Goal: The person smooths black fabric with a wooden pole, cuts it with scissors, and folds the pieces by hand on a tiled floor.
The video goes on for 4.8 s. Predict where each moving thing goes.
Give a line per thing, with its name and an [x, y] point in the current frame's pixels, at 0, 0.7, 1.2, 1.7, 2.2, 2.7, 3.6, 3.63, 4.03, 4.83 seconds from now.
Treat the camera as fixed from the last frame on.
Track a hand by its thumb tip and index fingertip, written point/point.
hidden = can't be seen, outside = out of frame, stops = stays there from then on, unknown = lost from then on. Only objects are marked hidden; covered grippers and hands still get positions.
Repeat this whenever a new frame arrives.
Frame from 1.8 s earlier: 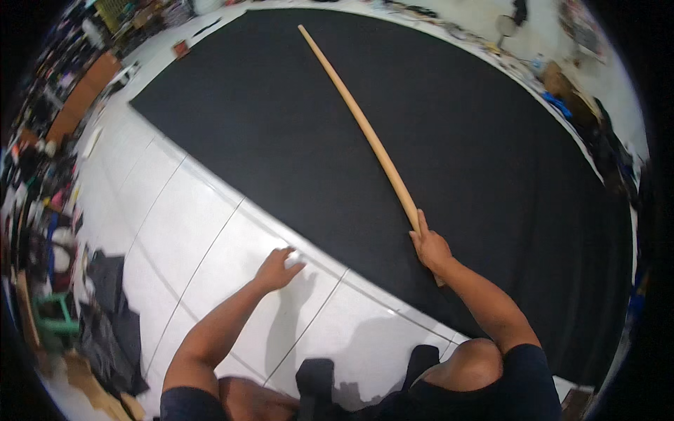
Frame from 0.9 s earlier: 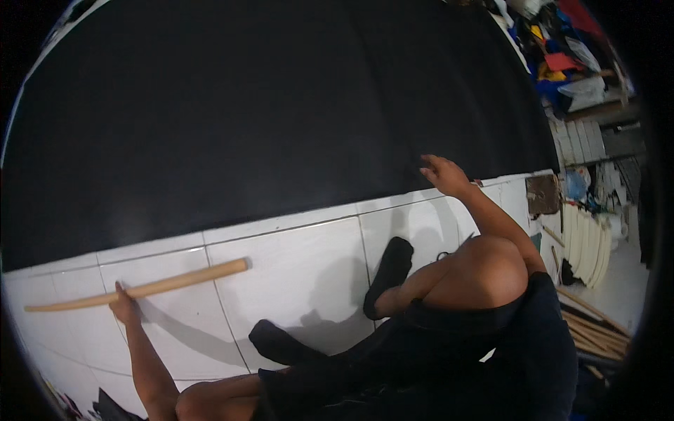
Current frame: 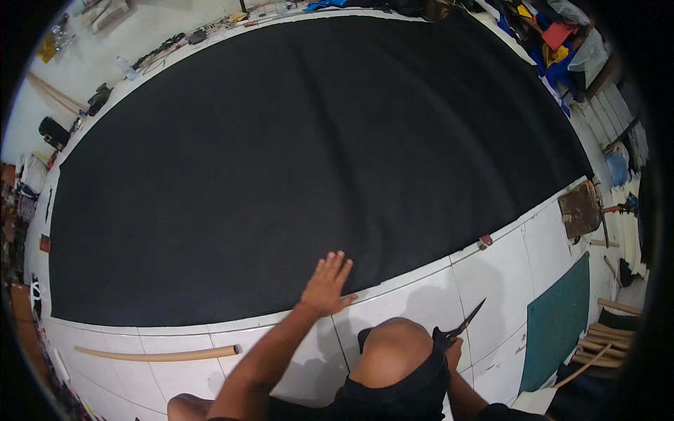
black-handled scissors: [461, 327] [419, 322] [391, 319] [382, 310] [384, 309] [378, 293] [371, 271] [372, 270] [368, 250] [363, 230]
large black fabric sheet: [311, 158] [311, 158] [349, 204] [346, 197] [341, 195] [341, 189] [333, 167] [331, 164] [328, 154] [335, 167]
left hand: [352, 296]/[345, 262] [369, 287]/[371, 278] [368, 286]/[369, 278] [367, 291]/[370, 281] [367, 294]/[370, 282] [366, 304]/[370, 283] [367, 306]/[369, 286] [367, 306]/[369, 287] [367, 308]/[368, 288] [372, 314]/[369, 285]
right hand: [436, 340]/[451, 340] [413, 347]/[415, 340] [395, 345]/[398, 348] [382, 332]/[390, 335] [383, 330]/[390, 335] [378, 313]/[384, 320] [372, 289]/[376, 299] [371, 289]/[376, 299] [366, 269]/[375, 282] [359, 246]/[369, 261]

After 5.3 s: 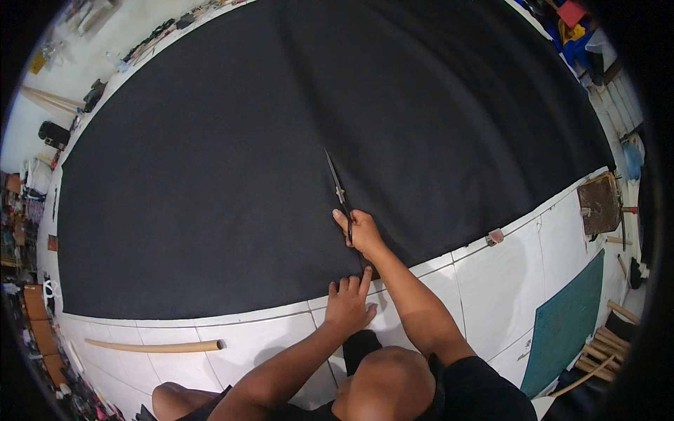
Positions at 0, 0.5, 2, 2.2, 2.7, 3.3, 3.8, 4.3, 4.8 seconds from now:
black-handled scissors: [340, 194] [337, 189] [305, 96] [312, 98] [307, 93] [291, 48] [294, 42] [294, 53] [284, 18]
large black fabric sheet: [311, 142] [302, 143] [320, 152] stops
left hand: [373, 308]/[364, 272] [373, 309]/[365, 275] [324, 158]/[300, 134] [331, 165]/[306, 137] [333, 181]/[309, 159] [339, 188]/[314, 169] [282, 87]/[274, 83] [274, 58]/[260, 54] [277, 64]/[264, 59]
right hand: [334, 211]/[345, 228] [331, 205]/[343, 224] [297, 104]/[305, 121] [304, 107]/[313, 124] [299, 105]/[309, 117] [284, 54]/[295, 67] [286, 48]/[296, 60] [286, 58]/[297, 69] [278, 24]/[287, 31]

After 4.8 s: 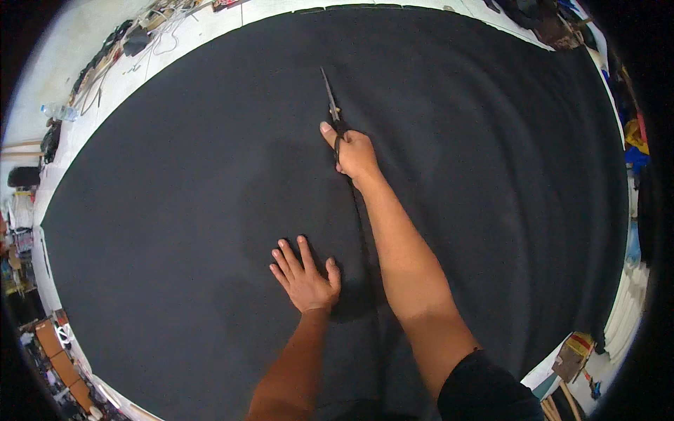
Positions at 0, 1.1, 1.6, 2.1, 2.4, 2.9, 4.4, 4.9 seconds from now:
black-handled scissors: [335, 112] [413, 216] [431, 347] [452, 419] outside outside outside outside
large black fabric sheet: [332, 210] [332, 210] [332, 210] [332, 210] [332, 210] [332, 210] [358, 366] [381, 416]
left hand: [326, 261]/[298, 239] [326, 268]/[296, 247] [306, 245]/[283, 225] outside/[227, 415] outside outside outside outside
right hand: [322, 129]/[339, 154] [397, 242]/[417, 224] [412, 351]/[433, 341] [422, 386]/[434, 374] outside/[442, 420] outside [523, 381]/[531, 380] outside/[397, 418]

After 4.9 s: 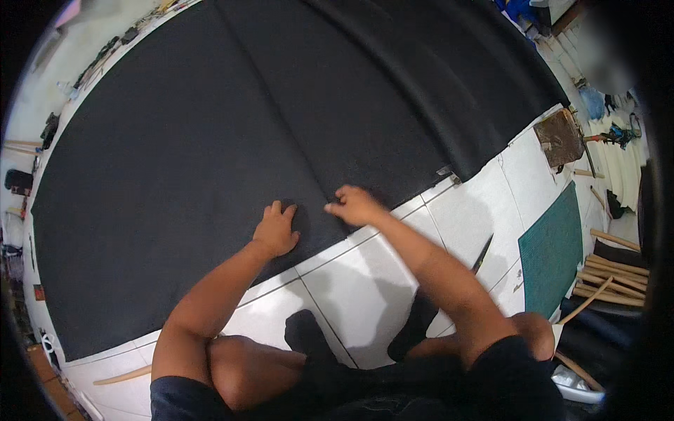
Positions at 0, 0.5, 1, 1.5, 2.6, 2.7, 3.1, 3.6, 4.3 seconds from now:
large black fabric sheet: [279, 132] [265, 123] [267, 131] [270, 131] [263, 135] [263, 135] [262, 132] stops
left hand: [294, 235]/[293, 207] [294, 232]/[292, 209] [296, 201]/[293, 216] [285, 212]/[283, 217] [283, 212]/[278, 216] [285, 211]/[281, 214] [287, 210]/[281, 216] [286, 212]/[278, 215] [292, 211]/[284, 212]
right hand: [327, 208]/[339, 196] [313, 221]/[333, 208] [288, 235]/[301, 224] [271, 257]/[284, 230] [292, 230]/[300, 237] [297, 225]/[305, 232] [322, 205]/[333, 193] [293, 225]/[305, 230] [299, 221]/[308, 231]

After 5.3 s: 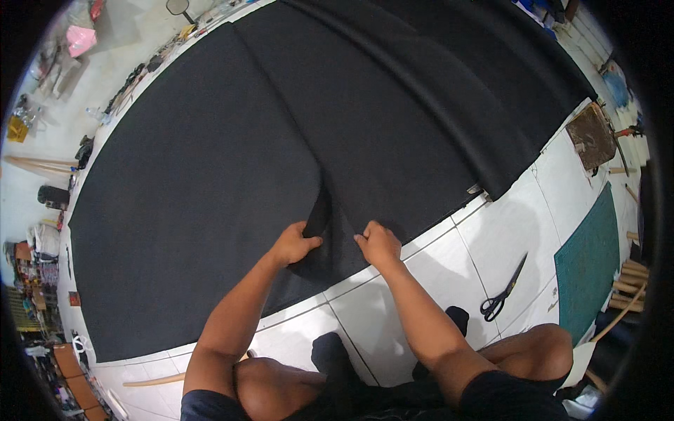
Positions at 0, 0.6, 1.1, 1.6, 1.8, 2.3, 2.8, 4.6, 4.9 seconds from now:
right hand: [349, 237]/[365, 235] [339, 237]/[341, 250] [316, 251]/[331, 250] [345, 236]/[356, 247] [320, 245]/[340, 240] [334, 243]/[338, 251] [317, 249]/[330, 248] [332, 242]/[335, 248] [325, 234]/[334, 250]

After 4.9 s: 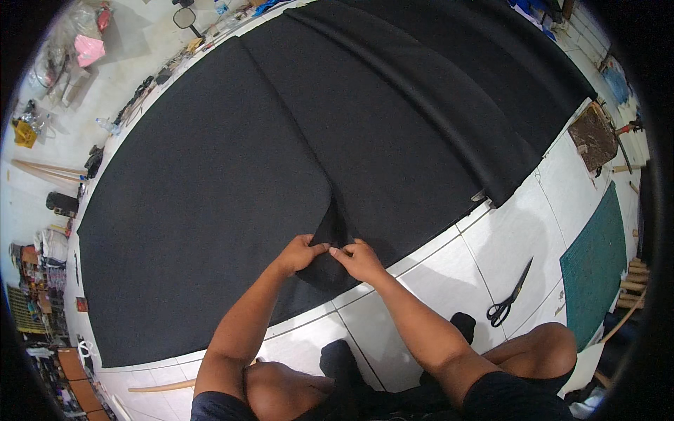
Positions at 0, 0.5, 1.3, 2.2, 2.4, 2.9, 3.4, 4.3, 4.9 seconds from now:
left hand: [327, 246]/[324, 250] [328, 245]/[324, 248] [326, 241]/[330, 229] [335, 242]/[331, 243] [335, 242]/[332, 245] [338, 243]/[335, 244] [337, 241]/[335, 243] [336, 247]/[333, 243] [341, 246]/[336, 243]
right hand: [333, 244]/[342, 259] [333, 253]/[343, 258] [347, 249]/[363, 233] [333, 261]/[344, 265] [335, 261]/[348, 265] [358, 254]/[363, 259] [337, 262]/[341, 263] [340, 261]/[353, 270] [338, 261]/[355, 266]

